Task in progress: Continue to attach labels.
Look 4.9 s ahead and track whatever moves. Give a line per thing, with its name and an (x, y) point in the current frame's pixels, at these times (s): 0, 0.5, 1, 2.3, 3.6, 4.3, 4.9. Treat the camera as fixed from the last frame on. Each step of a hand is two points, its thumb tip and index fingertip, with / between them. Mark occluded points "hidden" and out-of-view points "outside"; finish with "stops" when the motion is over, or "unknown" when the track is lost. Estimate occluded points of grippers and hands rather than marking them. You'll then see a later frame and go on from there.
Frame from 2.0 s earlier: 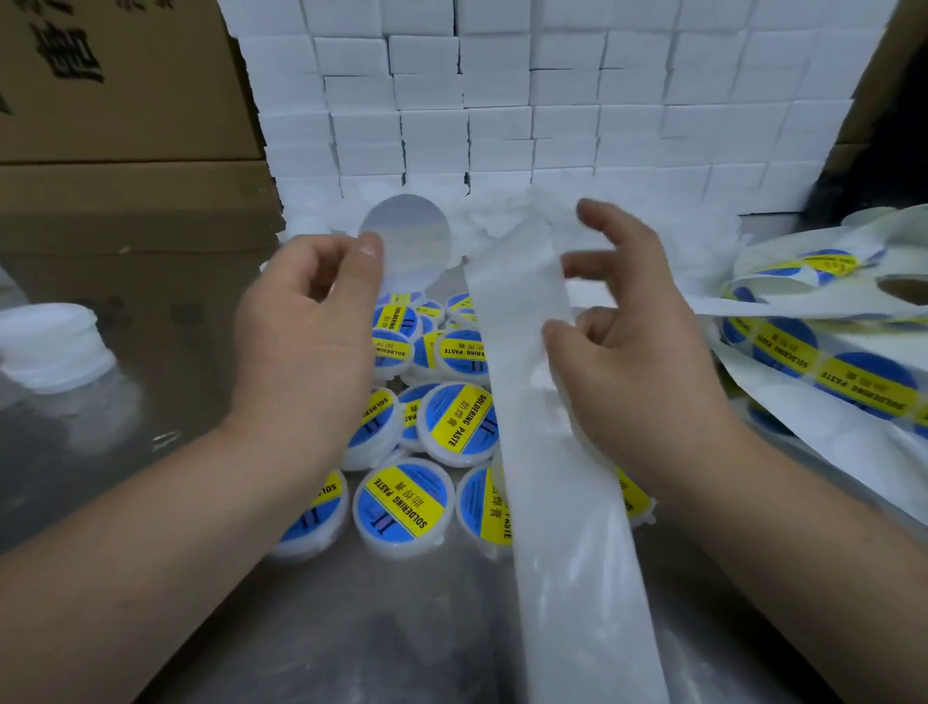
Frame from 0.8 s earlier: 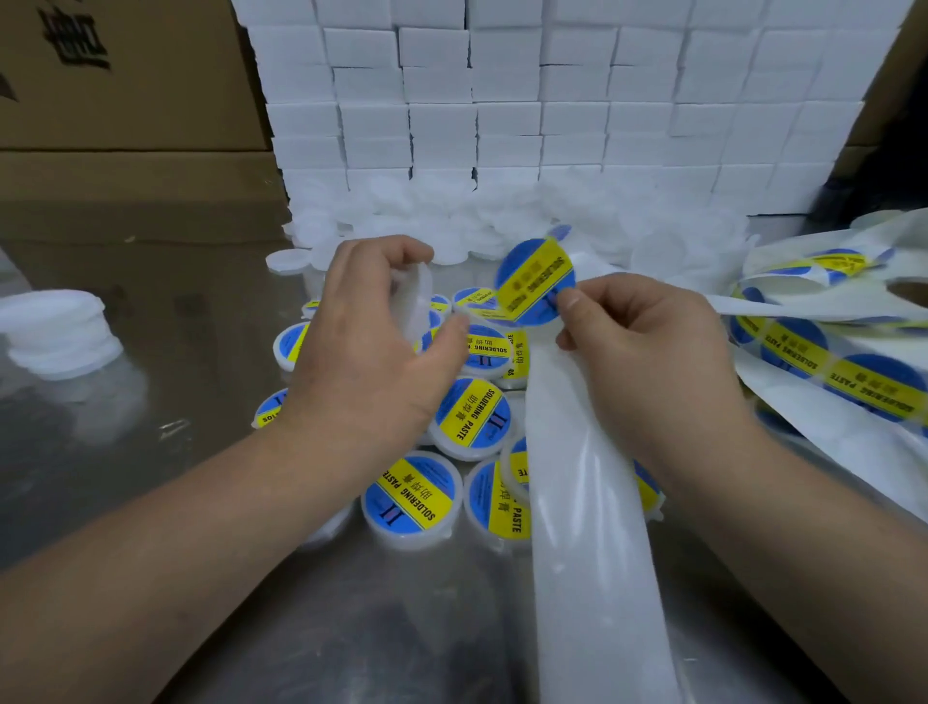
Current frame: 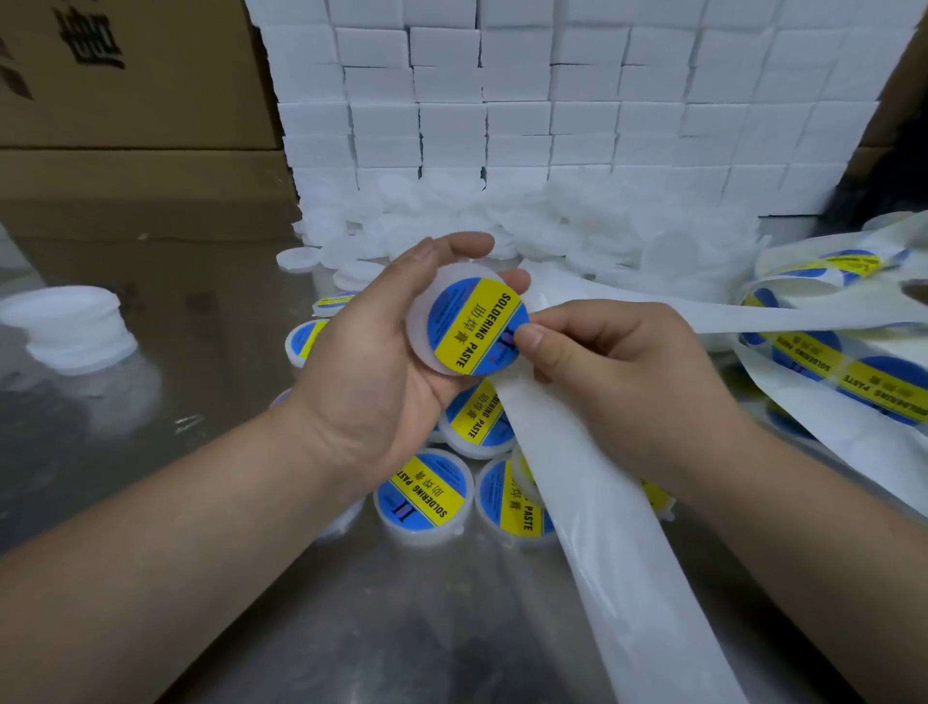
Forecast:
white label backing strip: (597, 501) (596, 502) (595, 503) (575, 479) (570, 463) (599, 428) (589, 438)
round blue and yellow label: (476, 325) (478, 331) (479, 332) (445, 319) hidden (447, 353) (447, 353)
round white plastic lid: (458, 315) (469, 324) (472, 326) (441, 321) hidden (447, 355) (447, 355)
left hand: (436, 254)/(498, 251) (508, 308)/(517, 257) (506, 308)/(521, 256) (416, 256)/(430, 303) (530, 355)/(592, 337) (385, 253)/(371, 225) (406, 248)/(378, 246)
right hand: (498, 328)/(499, 347) (496, 328)/(500, 362) (498, 330)/(498, 363) (545, 296)/(525, 335) (574, 274)/(564, 303) (606, 332)/(561, 250) (590, 333)/(563, 248)

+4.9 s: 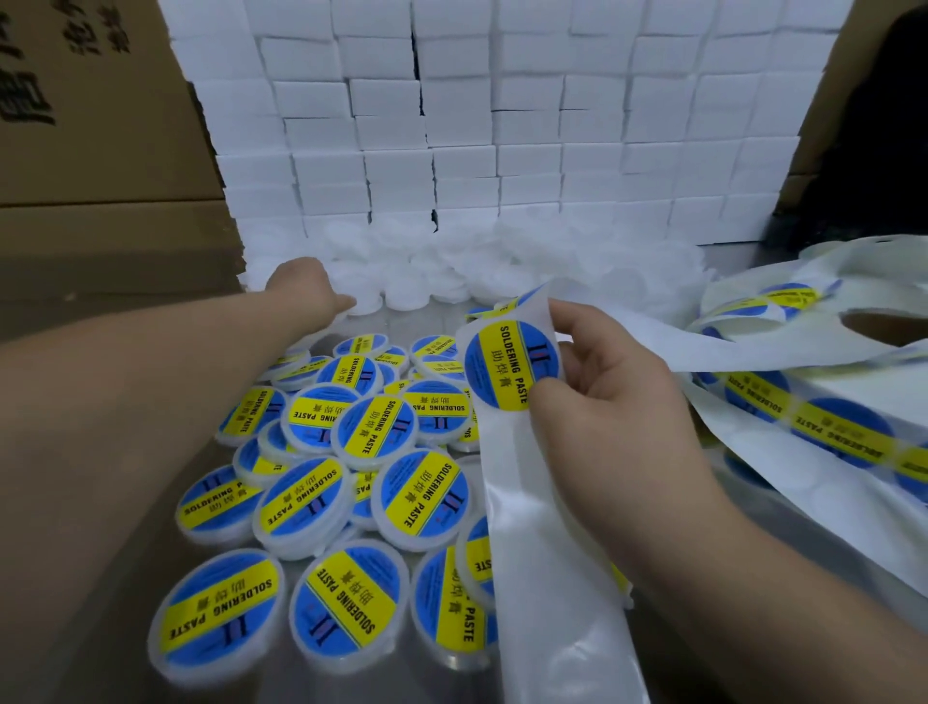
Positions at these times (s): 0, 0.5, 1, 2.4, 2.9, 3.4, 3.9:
white label backing strip: (536, 515) (533, 515) (538, 535) (557, 566) (546, 555) (528, 558) (530, 555)
round blue and yellow label: (512, 364) (506, 365) (501, 350) (373, 317) (409, 333) (457, 373) (449, 356)
round white plastic lid: hidden (348, 255) (385, 149) hidden (325, 359) (346, 380) (355, 361)
left hand: (354, 297)/(322, 297) (340, 231)/(344, 248) (420, 134)/(417, 135) (349, 295)/(353, 342) (386, 317)/(383, 355) (436, 369)/(407, 342) (418, 389)/(369, 326)
right hand: (530, 396)/(496, 306) (522, 389)/(491, 318) (521, 328)/(512, 349) (514, 368)/(504, 300) (513, 394)/(461, 392) (509, 346)/(464, 386) (488, 351)/(477, 388)

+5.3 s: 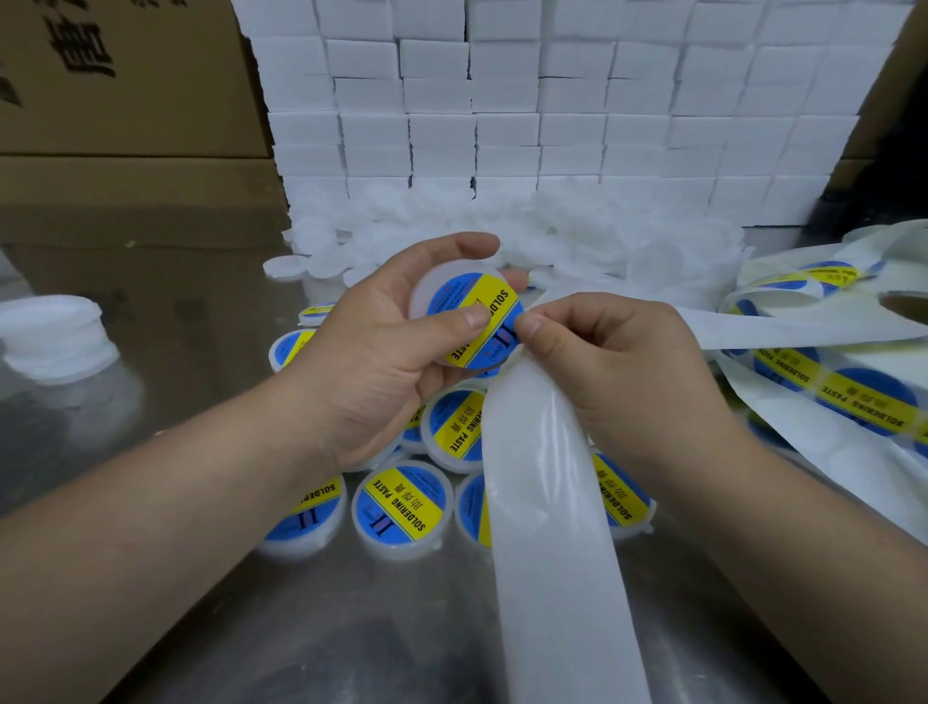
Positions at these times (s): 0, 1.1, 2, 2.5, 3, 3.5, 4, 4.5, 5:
white label backing strip: (548, 486) (556, 492) (553, 494) (550, 487) (548, 476) (560, 465) (583, 473) (569, 451) (572, 432)
round blue and yellow label: (476, 319) (489, 327) (487, 344) (434, 321) hidden hidden hidden (421, 362) (421, 362)
round white plastic lid: (461, 309) (481, 326) (486, 346) (434, 324) hidden hidden hidden (422, 365) (422, 365)
round blue and yellow label: hidden hidden hidden hidden hidden (584, 285) (602, 274) (585, 299) (558, 271)
left hand: (506, 315)/(507, 245) (517, 327)/(555, 271) (500, 290)/(531, 296) (401, 262)/(440, 273) (474, 330)/(475, 240) (507, 352)/(547, 316) (474, 335)/(567, 284) (380, 272)/(372, 247) (391, 217)/(379, 234)
right hand: (505, 311)/(498, 348) (499, 315)/(512, 356) (502, 325)/(534, 391) (538, 291)/(509, 344) (538, 327)/(576, 214) (595, 238)/(544, 294) (582, 327)/(568, 298) (576, 348)/(558, 319) (559, 299)/(548, 305)

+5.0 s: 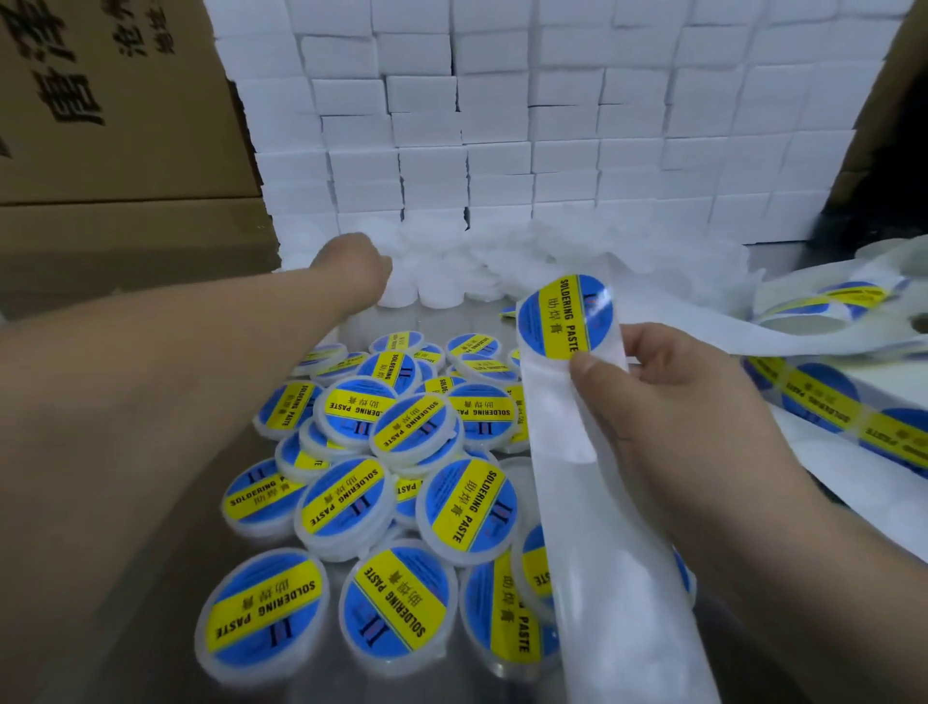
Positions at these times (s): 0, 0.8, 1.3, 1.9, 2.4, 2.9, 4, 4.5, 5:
white label backing strip: (592, 501) (606, 557) (590, 569) (593, 563) (609, 572) (603, 569) (590, 583) (594, 600) (593, 602)
round blue and yellow label: (564, 316) (537, 336) (501, 388) (453, 342) (422, 302) (506, 357) (466, 380) (469, 388) (464, 393)
round white plastic lid: hidden hidden (435, 402) hidden hidden hidden (432, 366) (457, 386) (456, 392)
left hand: (383, 254)/(370, 271) (469, 322)/(526, 315) (536, 404)/(523, 378) (431, 315)/(442, 349) (373, 273)/(387, 338) (455, 328)/(413, 328) (419, 295)/(472, 271) (472, 362)/(506, 310) (491, 376)/(508, 313)
right hand: (567, 347)/(555, 354) (566, 393)/(522, 363) (523, 394)/(498, 392) (530, 387)/(520, 342) (590, 394)/(500, 378) (577, 321)/(519, 386) (502, 377)/(491, 404) (498, 377)/(495, 410) (497, 379)/(498, 417)

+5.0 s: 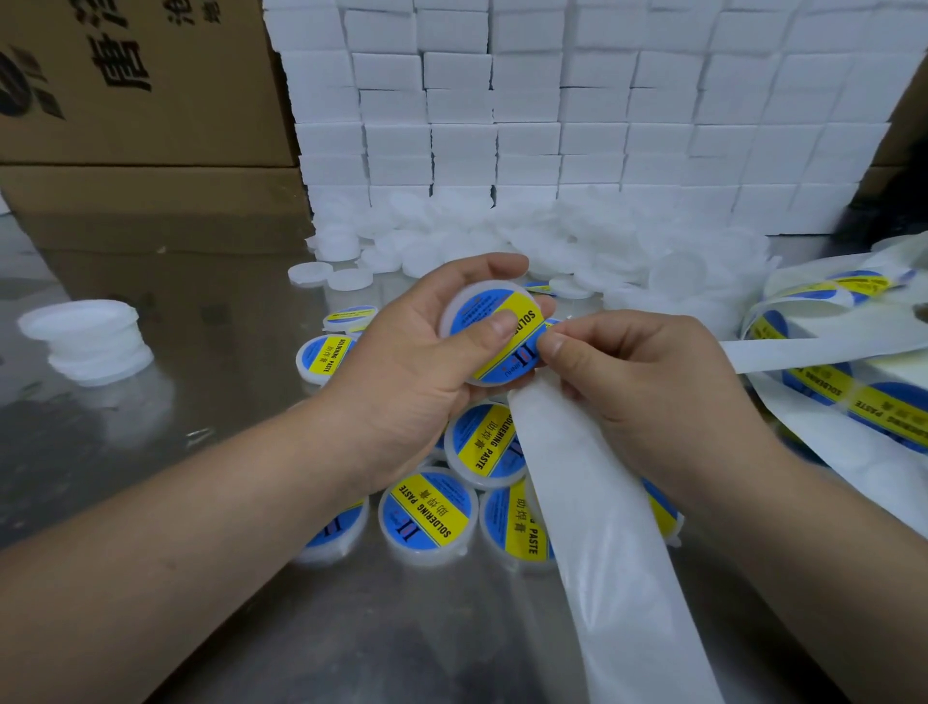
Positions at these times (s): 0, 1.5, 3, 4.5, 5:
white label backing strip: (594, 508) (562, 521) (528, 507) (540, 503) (527, 486)
round blue and yellow label: (496, 335) (500, 361) hidden (444, 373) (444, 373)
round white plastic lid: (490, 332) (499, 362) hidden (444, 375) (444, 375)
round blue and yellow label: hidden hidden hidden (538, 339) (510, 403)
left hand: (521, 319)/(538, 269) (514, 305)/(551, 312) (504, 276)/(531, 277) (459, 253)/(447, 216) (418, 252)/(430, 240)
right hand: (523, 329)/(525, 354) (520, 360)/(527, 392) (516, 394)/(478, 351) (546, 370)/(499, 333) (524, 428)/(450, 367)

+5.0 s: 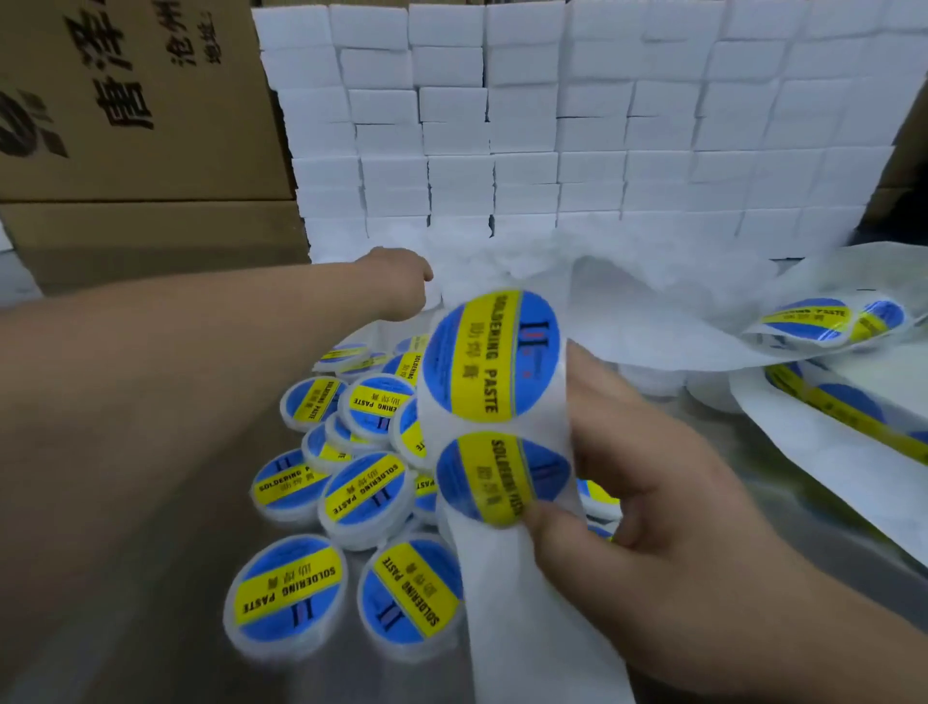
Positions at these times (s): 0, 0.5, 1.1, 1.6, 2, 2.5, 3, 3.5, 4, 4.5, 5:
white label backing strip: (522, 581) (582, 494) (600, 518) (590, 520) (602, 520) (582, 545) (624, 567) (599, 561) (600, 556) (596, 548) (594, 539)
round blue and yellow label: (502, 476) (585, 338) (580, 333) (568, 341) (587, 333) (555, 332) (538, 350) (524, 356) (528, 353) (529, 351) (457, 285)
round white plastic lid: hidden hidden (412, 273) (415, 266) (438, 295) (498, 369) (481, 381) (480, 379) (469, 363) (451, 343) hidden
left hand: (412, 286)/(426, 272) (436, 302)/(428, 301) (399, 243)/(409, 253) (406, 226)/(413, 247) (339, 216)/(357, 215) (543, 355)/(552, 312) (566, 404)/(550, 354) (544, 391)/(562, 328) (556, 376)/(539, 358) (530, 346)/(519, 348) (437, 248)/(450, 286)
right hand: (520, 501)/(431, 438) (578, 367)/(575, 327) (580, 351)/(577, 343) (567, 360)/(560, 355) (585, 343)/(581, 368) (523, 384)/(523, 368) (518, 399)/(508, 391) (538, 427)/(496, 392) (541, 392)/(507, 387) (545, 384)/(512, 379) (555, 390)/(559, 318)

